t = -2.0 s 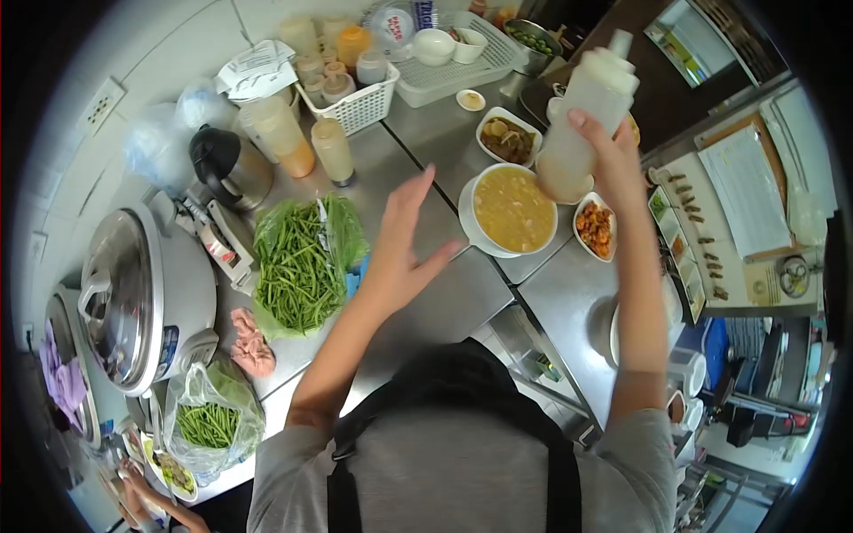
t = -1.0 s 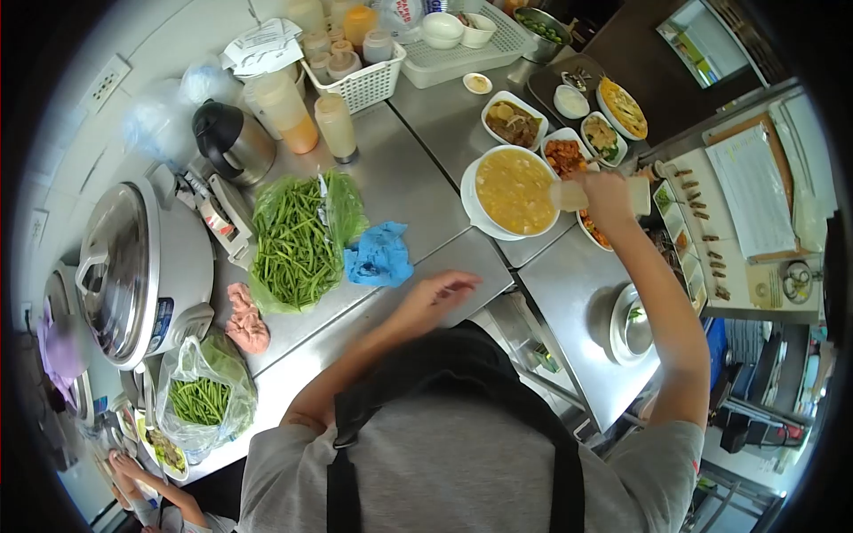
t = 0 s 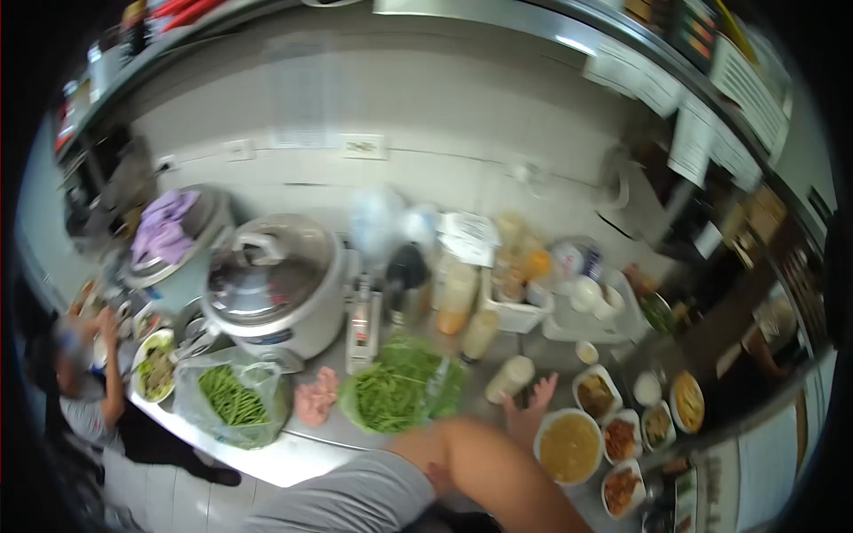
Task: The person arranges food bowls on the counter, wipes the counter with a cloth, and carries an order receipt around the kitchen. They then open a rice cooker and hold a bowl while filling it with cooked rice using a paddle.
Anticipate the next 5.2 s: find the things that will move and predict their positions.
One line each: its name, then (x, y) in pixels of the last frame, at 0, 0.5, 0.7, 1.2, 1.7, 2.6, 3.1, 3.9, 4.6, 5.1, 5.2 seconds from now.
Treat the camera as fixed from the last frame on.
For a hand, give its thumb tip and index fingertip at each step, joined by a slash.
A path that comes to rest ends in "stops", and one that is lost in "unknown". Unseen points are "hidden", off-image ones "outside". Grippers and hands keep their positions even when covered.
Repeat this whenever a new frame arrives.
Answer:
white paper order receipt: hidden hidden hidden (716, 216) (674, 413) (544, 470) outside hidden hidden hidden hidden
white paper order receipt: hidden (706, 184) (706, 184) (745, 216) (668, 397) outside hidden hidden hidden hidden hidden
left hand: outside (670, 307)/(690, 309) (711, 248)/(722, 232) (715, 226)/(729, 211) (645, 372)/(665, 375) (568, 221)/(543, 153) outside outside unknown
right hand: (502, 394)/(551, 373) (568, 486)/(566, 485) (605, 485)/(596, 480) (679, 479)/(668, 478) (695, 399)/(685, 385) (508, 458)/(524, 402) outside/(196, 521) unknown

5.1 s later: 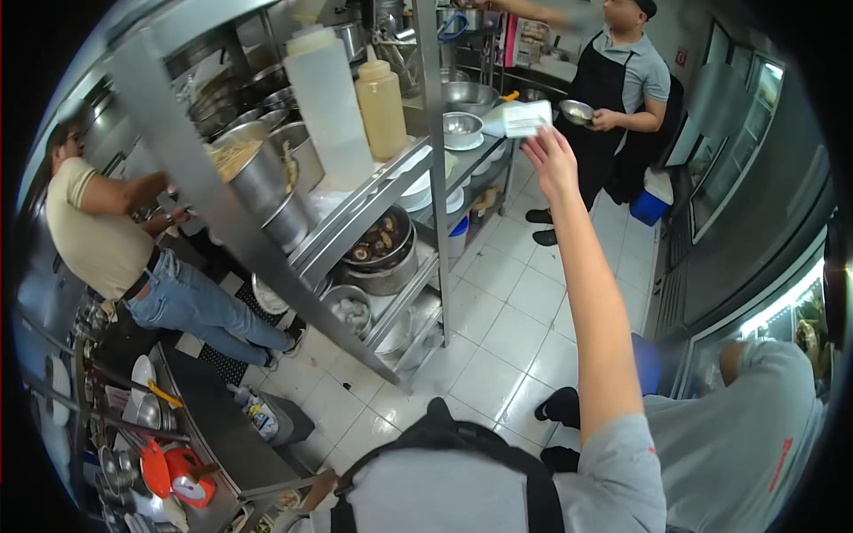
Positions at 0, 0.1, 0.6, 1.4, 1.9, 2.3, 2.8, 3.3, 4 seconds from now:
white paper order receipt: (526, 119) (502, 126) outside outside outside hidden hidden hidden hidden
left hand: (351, 460)/(354, 465) (357, 439)/(360, 444) (382, 310)/(383, 316) (418, 327)/(418, 332) (450, 395)/(451, 398) (440, 389)/(439, 392) (397, 525)/(409, 514) outside unknown
right hand: (543, 129)/(542, 125) (527, 133)/(531, 132) outside outside (501, 51)/(498, 50) (481, 277)/(489, 288) (408, 438)/(401, 438) outside/(351, 531) outside

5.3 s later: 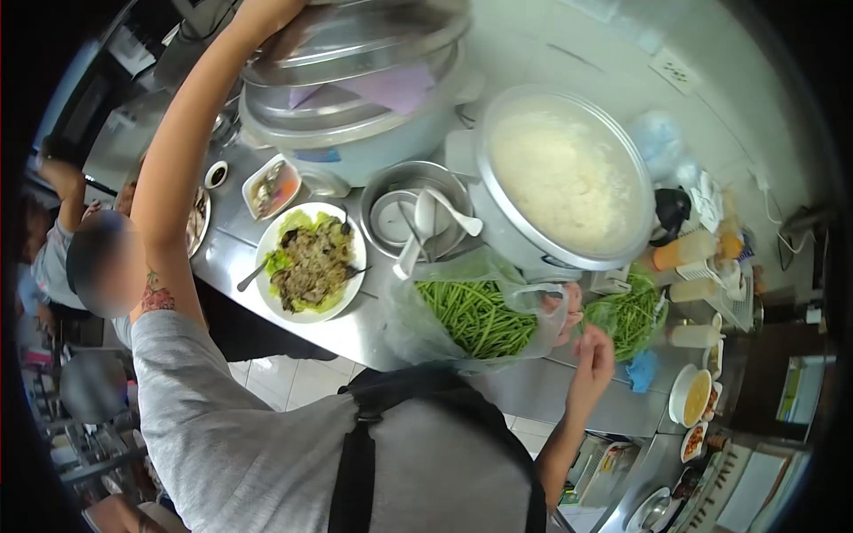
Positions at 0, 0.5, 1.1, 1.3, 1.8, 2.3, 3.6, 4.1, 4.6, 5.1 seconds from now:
steel rice cooker lid: (360, 35) (349, 59) (337, 58) stops
small metal bowl: (399, 219) (399, 219) (402, 221) (399, 221) (396, 215) (393, 204) (406, 200) (420, 240) (425, 234) (439, 236)
white plastic rice paddle: (420, 227) (426, 208) (432, 224) (424, 203) (434, 205) (449, 214) (566, 188) (581, 167) (552, 207) (558, 221)
left hand: outside (327, 44)/(329, 24) (399, 186)/(404, 186) (397, 194)/(402, 188) (396, 191)/(401, 186) (376, 199)/(394, 192) (382, 189)/(403, 187) (383, 199)/(424, 207) (383, 182)/(430, 191) (399, 183)/(444, 201)
right hand: (586, 340)/(585, 330) (412, 255)/(429, 236) (448, 231)/(449, 229) (439, 226)/(449, 234) (444, 214)/(446, 219) (482, 264)/(471, 230) (586, 205)/(579, 198) (604, 180)/(597, 169) (578, 218)/(569, 211) (562, 220)/(571, 235)

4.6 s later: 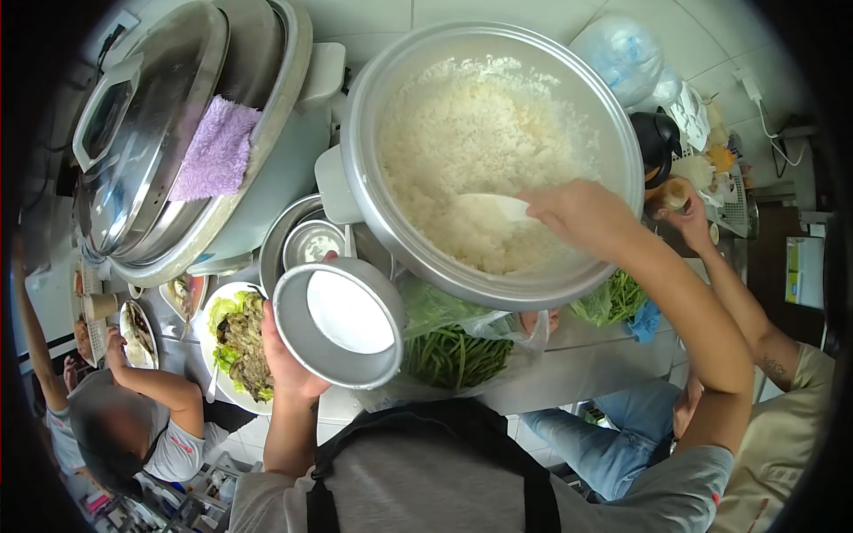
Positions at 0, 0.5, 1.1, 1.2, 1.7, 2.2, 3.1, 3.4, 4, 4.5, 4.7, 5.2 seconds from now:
small metal bowl: (339, 324) (355, 322) (320, 294) (309, 283) (481, 147) (449, 139) (314, 235) (308, 229) (304, 225) (308, 228) (306, 226) (294, 235)
white plastic rice paddle: (498, 208) (512, 227) (526, 242) (531, 242) (579, 112) (586, 39) (430, 160) (450, 108) (435, 178) (456, 208) (461, 217) (524, 182)
left hand: (254, 302)/(321, 263) (267, 312)/(345, 266) (228, 316)/(305, 259) (213, 315)/(281, 242) (404, 72)/(487, 82) (347, 76)/(476, 87) (238, 269)/(289, 204) (233, 255)/(287, 195) (227, 253)/(286, 192) (226, 256)/(284, 196) (224, 256)/(284, 195) (213, 276)/(267, 198)
right hand: (540, 215)/(524, 204) (517, 224)/(535, 239) (523, 230)/(537, 246) (529, 227)/(540, 243) (621, 149)/(595, 89) (661, 179)/(623, 84) (490, 163)/(461, 148) (486, 110)/(478, 109) (465, 186)/(465, 194) (493, 213)/(492, 211) (491, 222)/(492, 234) (561, 187)/(551, 200)

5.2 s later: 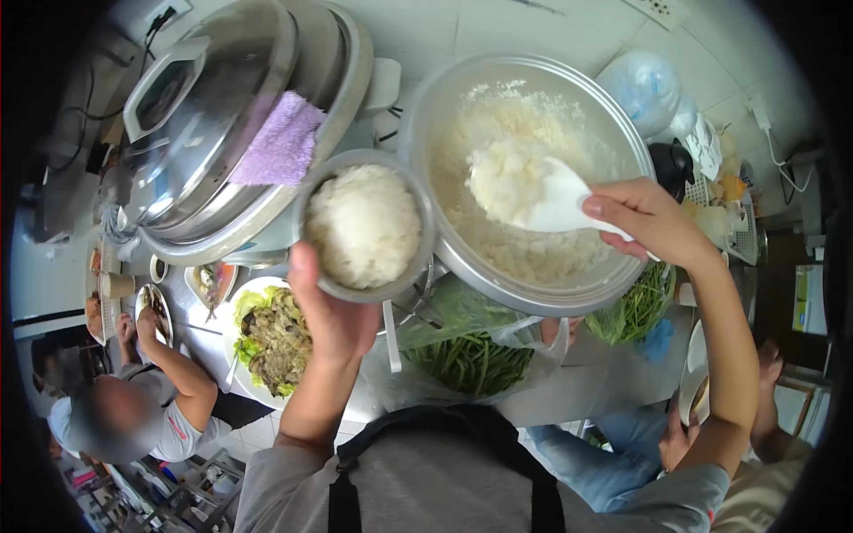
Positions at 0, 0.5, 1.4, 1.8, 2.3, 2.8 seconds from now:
small metal bowl: (363, 225) (436, 228) (410, 297) (409, 295) (404, 289) (399, 282)
white plastic rice paddle: (560, 200) (494, 240) (566, 200) (575, 139) (571, 143) (516, 117)
left hand: (284, 251)/(336, 191) (354, 201)/(444, 177) (342, 310)/(397, 256) (339, 305)/(397, 256) unknown
right hand: (590, 205)/(580, 217) (598, 334)/(560, 257) (596, 223)/(599, 219) (603, 158)/(603, 154) (595, 162)/(590, 153) (552, 134)/(537, 113)

